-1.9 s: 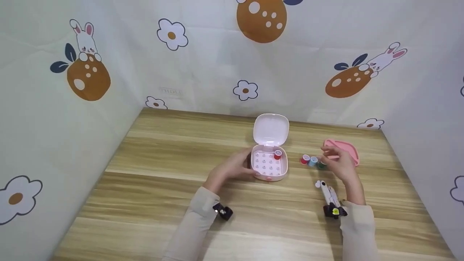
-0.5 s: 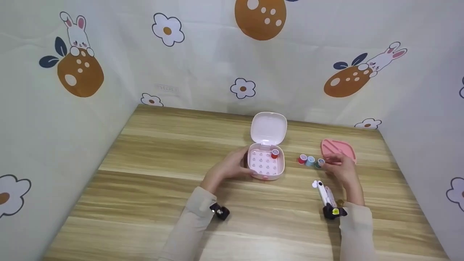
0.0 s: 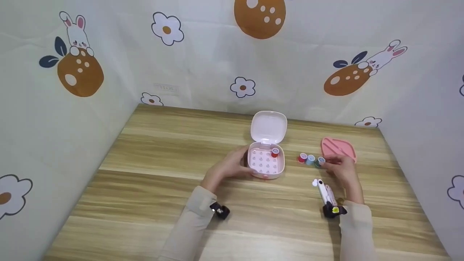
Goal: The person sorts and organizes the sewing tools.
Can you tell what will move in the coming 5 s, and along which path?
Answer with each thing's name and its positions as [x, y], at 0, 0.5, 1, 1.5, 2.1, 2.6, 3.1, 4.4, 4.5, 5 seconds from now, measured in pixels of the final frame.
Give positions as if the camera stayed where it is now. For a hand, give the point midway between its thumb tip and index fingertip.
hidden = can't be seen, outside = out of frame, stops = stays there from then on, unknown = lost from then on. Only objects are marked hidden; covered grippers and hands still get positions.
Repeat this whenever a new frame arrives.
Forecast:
dark green thread spool: [320, 162] [321, 162] [322, 160] [321, 157] [315, 154] [307, 151] [302, 150] [285, 147] [283, 147] [276, 147]
right hand: [320, 164] [320, 163] [321, 162] [321, 158] [315, 154] [308, 152] [302, 150] [285, 147] [283, 147] [277, 146]

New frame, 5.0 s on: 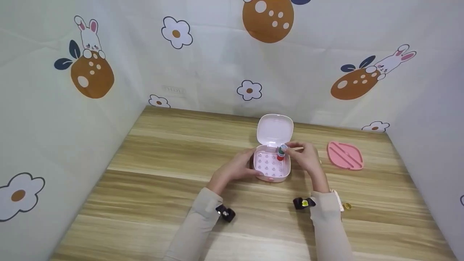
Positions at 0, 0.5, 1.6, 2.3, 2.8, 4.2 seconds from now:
dark green thread spool: [282, 150] [279, 150] [275, 152] stops
right hand: [283, 149] [279, 150] [275, 152] [274, 154] [274, 156] [287, 154]

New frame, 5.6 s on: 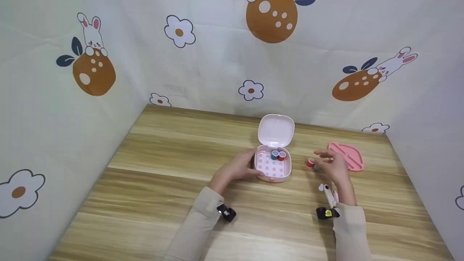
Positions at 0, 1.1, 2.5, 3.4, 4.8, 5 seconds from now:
light blue thread spool: [316, 167] [316, 167] [317, 164] [320, 159] [302, 151] [299, 151]
right hand: [311, 159] [317, 163] [316, 166] [321, 161] [302, 153] [299, 152]

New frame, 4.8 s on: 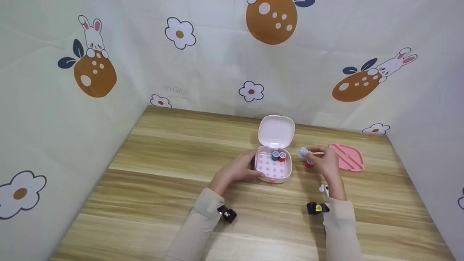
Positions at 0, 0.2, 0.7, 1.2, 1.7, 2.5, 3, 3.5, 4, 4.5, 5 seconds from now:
light blue thread spool: [302, 152] [299, 152] [292, 152] [285, 151] [278, 150] [272, 150] [270, 151] [269, 152] stops
right hand: [303, 154] [299, 153] [293, 153] [287, 152] [279, 151] [272, 152] [270, 153] stops

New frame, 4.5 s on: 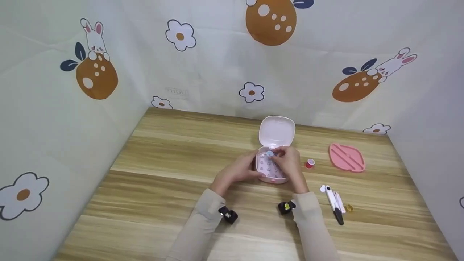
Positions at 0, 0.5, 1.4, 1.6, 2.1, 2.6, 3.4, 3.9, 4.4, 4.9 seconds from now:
right hand: [269, 157] [270, 157] [285, 154] [289, 155] [301, 157] [306, 160] [308, 163] stops

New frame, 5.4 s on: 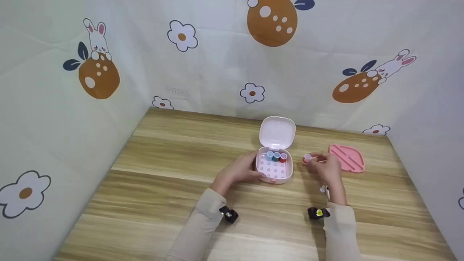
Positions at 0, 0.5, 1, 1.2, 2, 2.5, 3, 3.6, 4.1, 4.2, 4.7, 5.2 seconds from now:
crimson thread spool: [306, 158] [299, 156] [292, 154] [288, 154] [277, 153] [271, 152] [267, 152] [263, 152] stops
right hand: [306, 161] [300, 158] [292, 156] [288, 155] [276, 155] [271, 154] [266, 154] [262, 154] stops

